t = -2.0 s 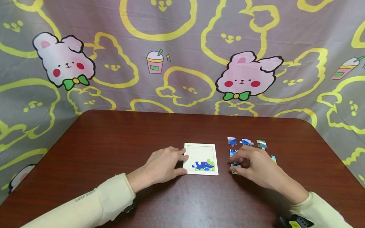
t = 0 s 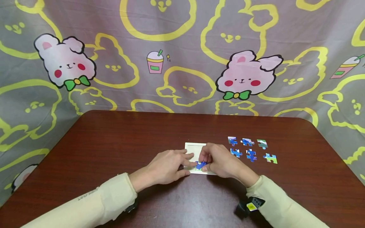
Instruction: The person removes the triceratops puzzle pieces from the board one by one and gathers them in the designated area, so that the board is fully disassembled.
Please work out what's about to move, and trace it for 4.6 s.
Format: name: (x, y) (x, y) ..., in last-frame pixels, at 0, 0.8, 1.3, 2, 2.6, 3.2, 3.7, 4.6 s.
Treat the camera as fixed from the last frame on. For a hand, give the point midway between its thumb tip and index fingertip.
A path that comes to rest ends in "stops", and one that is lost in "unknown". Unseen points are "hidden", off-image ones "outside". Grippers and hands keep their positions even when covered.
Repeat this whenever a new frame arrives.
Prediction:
blue puzzle piece with dinosaur legs: (200, 165) (201, 164) (200, 164) (201, 164) (201, 162) (215, 155) (239, 153) (256, 170)
right hand: (202, 166) (202, 166) (202, 167) (201, 168) (203, 164) (218, 157) (241, 155) (259, 170)

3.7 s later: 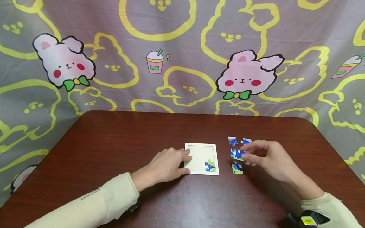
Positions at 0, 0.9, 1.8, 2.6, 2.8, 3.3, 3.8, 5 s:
blue puzzle piece with dinosaur legs: (240, 154) (256, 171) hidden hidden hidden (259, 171) stops
green corner puzzle piece with blue tail: (210, 166) (210, 166) (210, 166) (210, 166) (210, 166) (210, 166) (211, 166) (240, 156)
right hand: (242, 155) (259, 170) (232, 159) (208, 164) (208, 167) (208, 167) (208, 167) (238, 156)

